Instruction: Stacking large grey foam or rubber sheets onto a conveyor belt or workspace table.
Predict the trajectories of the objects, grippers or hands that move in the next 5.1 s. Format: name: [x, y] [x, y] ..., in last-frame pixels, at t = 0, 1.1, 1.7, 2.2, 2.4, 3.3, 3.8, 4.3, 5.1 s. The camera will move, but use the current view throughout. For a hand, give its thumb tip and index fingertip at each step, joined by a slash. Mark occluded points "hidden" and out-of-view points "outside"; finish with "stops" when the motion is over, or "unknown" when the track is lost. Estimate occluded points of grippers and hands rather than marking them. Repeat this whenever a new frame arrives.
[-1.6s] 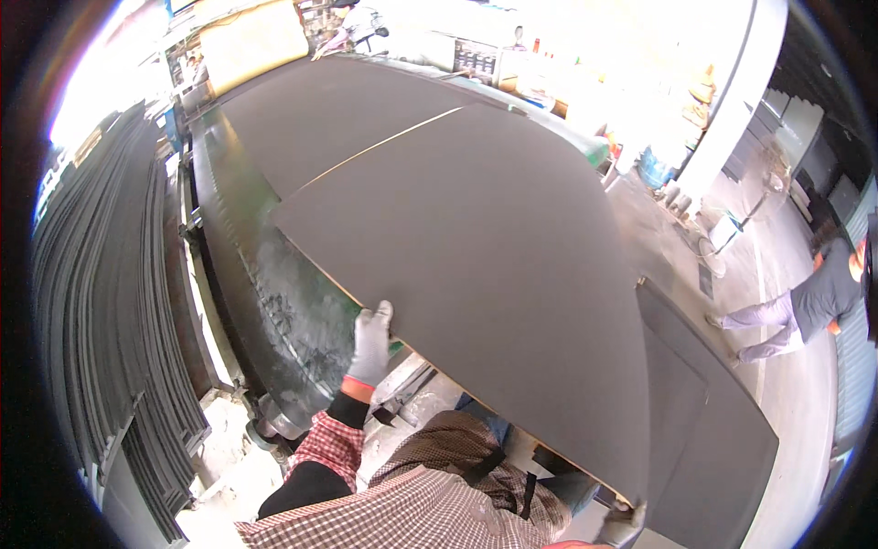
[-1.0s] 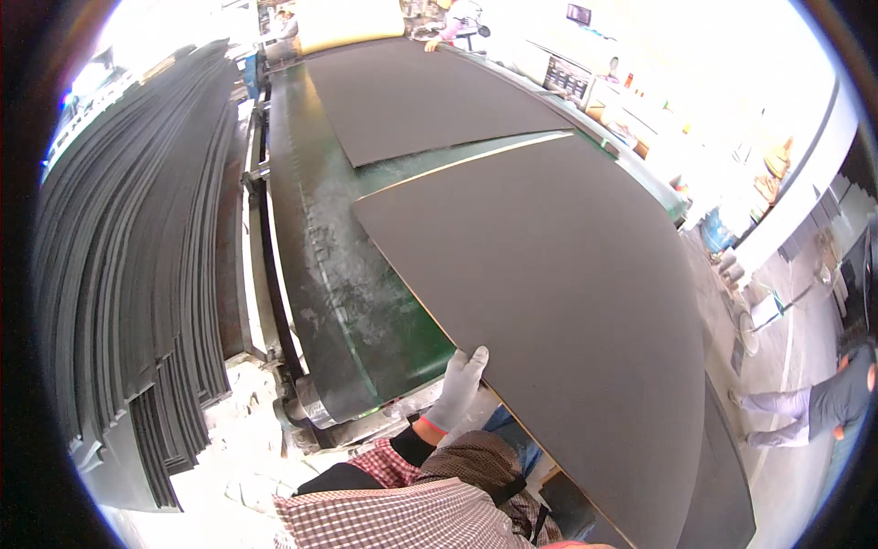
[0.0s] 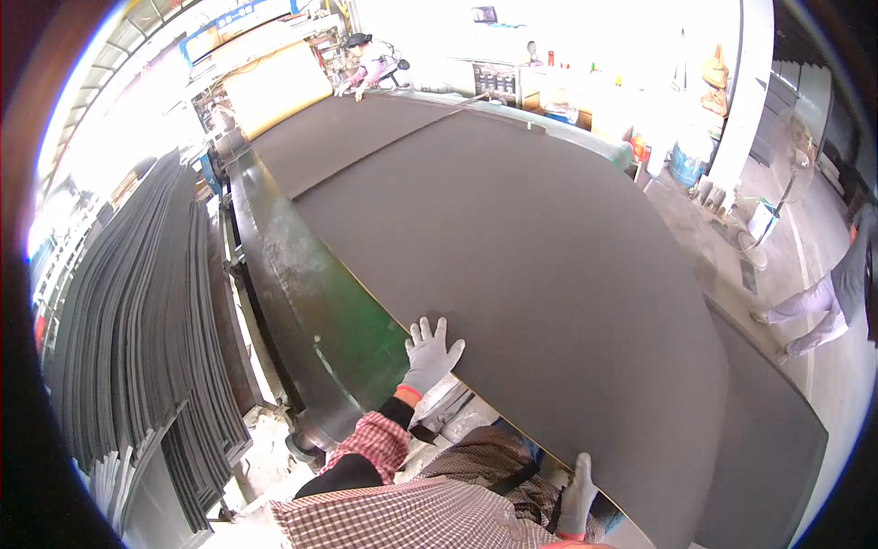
large grey foam sheet: [542, 254] [501, 269] [533, 306] [648, 334] [562, 293] [516, 214] [328, 167] stops
large grey foam sheet: [766, 432] [766, 432] [766, 432] [766, 432] [766, 432] [728, 403] [759, 377] [558, 325] [535, 313]
left hand: [460, 345]/[438, 319] [469, 330]/[444, 304] [451, 320]/[438, 293] [465, 328]/[449, 294] [431, 308]/[417, 276] [419, 265]/[416, 254] [698, 423]/[698, 407] [362, 275]/[367, 259] [455, 346]/[461, 347]
right hand: [584, 457]/[588, 451] [613, 468]/[603, 458] [655, 491]/[650, 472] [600, 465]/[603, 454] [605, 446]/[603, 441] [634, 486]/[629, 485] [720, 438]/[715, 423] outside/[696, 541] outside/[688, 535]

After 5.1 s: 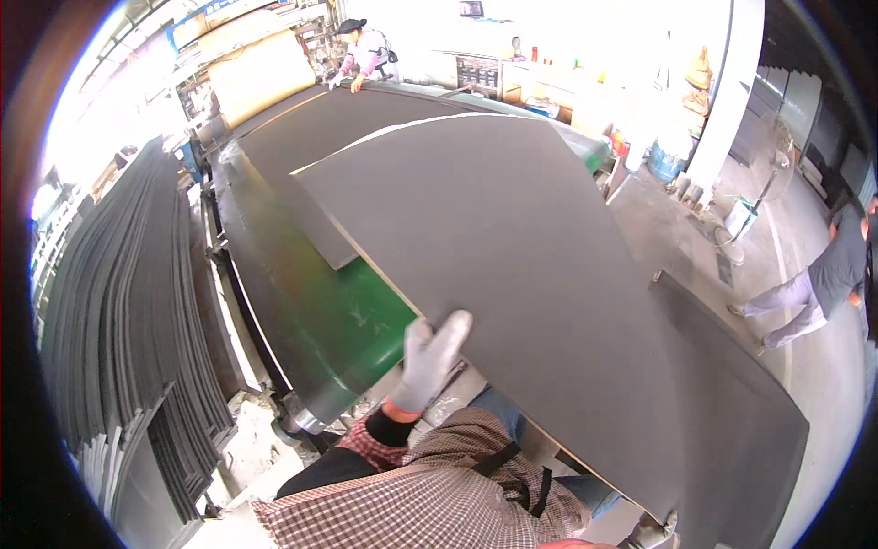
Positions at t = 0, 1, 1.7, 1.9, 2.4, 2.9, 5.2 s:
large grey foam sheet: [528, 281] [482, 250] [522, 238] [497, 235] [433, 216] [427, 216] [438, 209]
large grey foam sheet: [734, 412] [734, 412] [734, 412] [734, 412] [734, 412] [734, 412] [674, 399]
left hand: [453, 317]/[458, 317] [375, 290]/[377, 289] [457, 317]/[431, 288] [435, 307]/[411, 280] [405, 279]/[385, 257] [438, 309]/[411, 287] [329, 358]/[314, 349]
right hand: [685, 516]/[687, 498] [703, 486]/[711, 459] [553, 425]/[550, 418] [569, 430]/[557, 420] [610, 454]/[595, 441] [567, 434]/[558, 425] [569, 485]/[564, 483]

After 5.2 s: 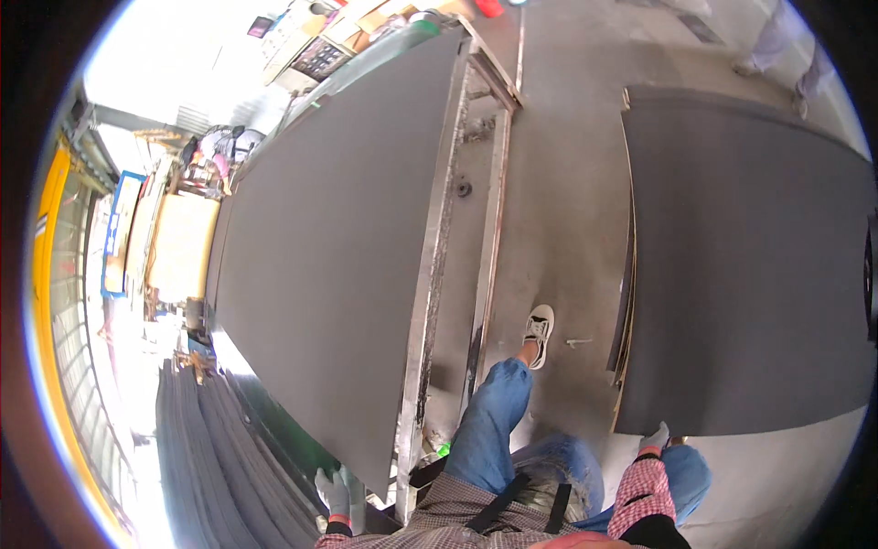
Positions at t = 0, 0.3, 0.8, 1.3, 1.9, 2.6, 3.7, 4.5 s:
large grey foam sheet: [329, 261] [261, 321] [143, 415] stops
large grey foam sheet: [748, 268] [745, 291] hidden hidden outside [262, 508] [251, 386] [255, 395]
left hand: [333, 474]/[322, 471] [323, 460]/[320, 453] outside/[541, 544] [176, 475]/[170, 453] [332, 484]/[338, 473] [276, 432]/[283, 417] [327, 370]/[313, 368] [351, 384]/[327, 370]
right hand: [665, 421]/[661, 416] [707, 389]/[692, 385] outside/[655, 505] unknown

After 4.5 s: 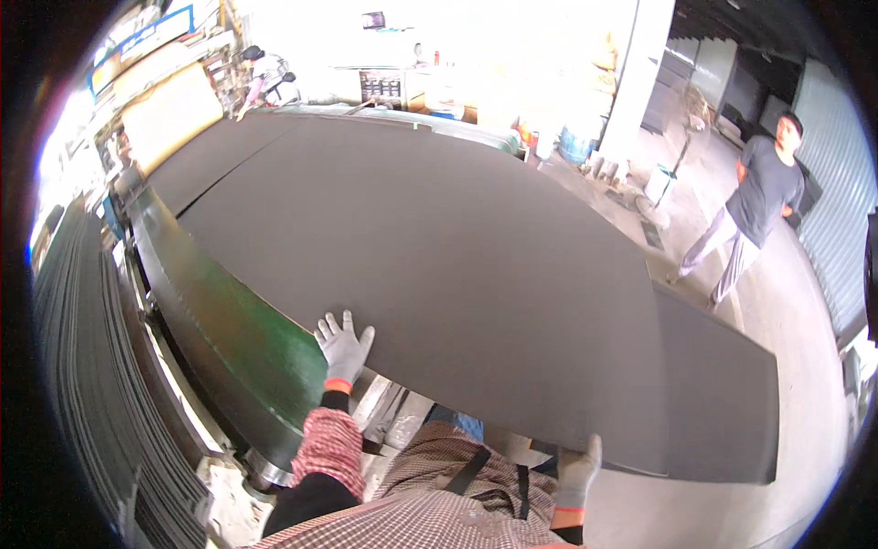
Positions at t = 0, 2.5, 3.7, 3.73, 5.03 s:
large grey foam sheet: [446, 254] [198, 169] stops
large grey foam sheet: [713, 391] [667, 304] [364, 303] [358, 302] [362, 247]
left hand: [366, 332]/[341, 312] [620, 350]/[614, 345] [350, 374]/[355, 368] [349, 372]/[354, 365] [268, 308]/[262, 319]
right hand: [590, 437]/[589, 424] [641, 388]/[642, 367] [591, 418]/[570, 408] [598, 413]/[577, 402] [645, 434]/[630, 417]

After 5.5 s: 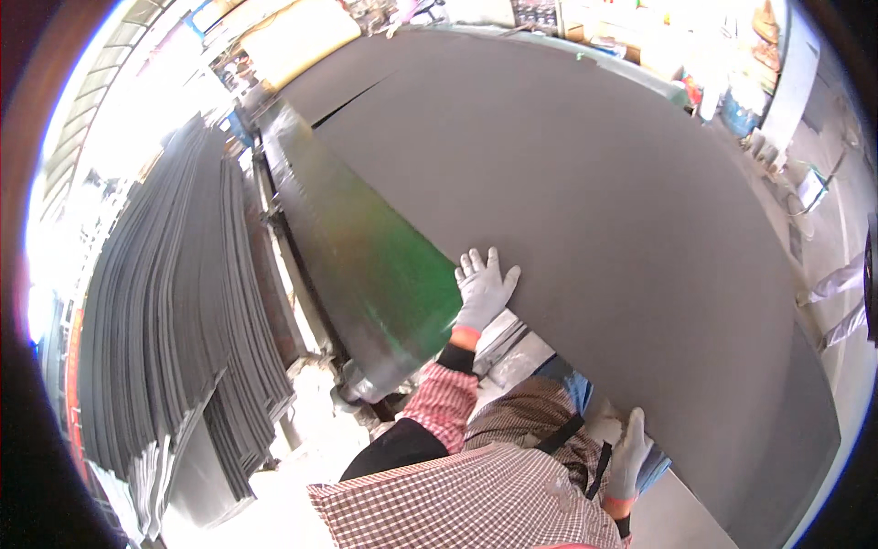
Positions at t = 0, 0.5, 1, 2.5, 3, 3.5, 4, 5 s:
large grey foam sheet: [590, 206] [562, 204] [610, 227] [353, 76] stops
large grey foam sheet: [796, 439] [796, 439] [796, 439] [812, 376] [778, 393] [753, 369] [811, 337] [483, 175]
left hand: [515, 270]/[488, 248] [447, 237]/[426, 222] [504, 279]/[483, 246] [667, 373]/[662, 367] [631, 401]/[628, 397] [638, 408]/[625, 415] [760, 326]/[766, 296] [387, 248]/[386, 249]
right hand: [635, 419]/[626, 413] [673, 455]/[673, 454] [626, 420]/[629, 406] [677, 413]/[671, 416] [648, 442]/[645, 439] [647, 417]/[642, 419] [772, 486]/[767, 476] [670, 357]/[671, 344]

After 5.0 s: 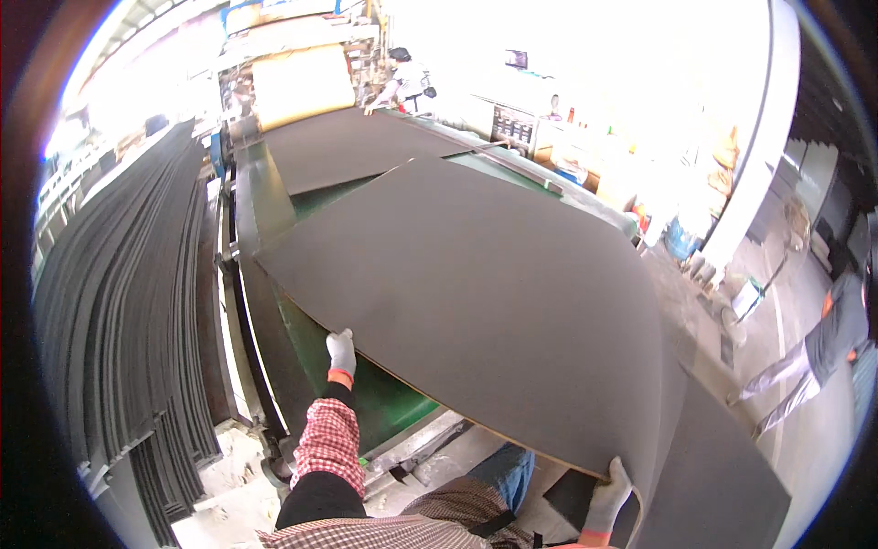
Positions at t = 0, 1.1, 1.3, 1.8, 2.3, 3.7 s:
large grey foam sheet: [494, 295] [520, 320] [563, 323] [571, 325] [412, 176] [412, 176]
large grey foam sheet: [720, 474] [720, 474] [720, 474] [720, 474] [682, 469] [572, 423]
left hand: [346, 326]/[345, 327] [414, 318]/[398, 301] [471, 350]/[463, 328] [436, 337]/[441, 303] [534, 437]/[550, 429] [413, 409]/[414, 403]
right hand: [614, 461]/[614, 450] [591, 509]/[578, 497] [547, 479]/[532, 471] [540, 489]/[542, 488] [552, 530]/[545, 525] outside

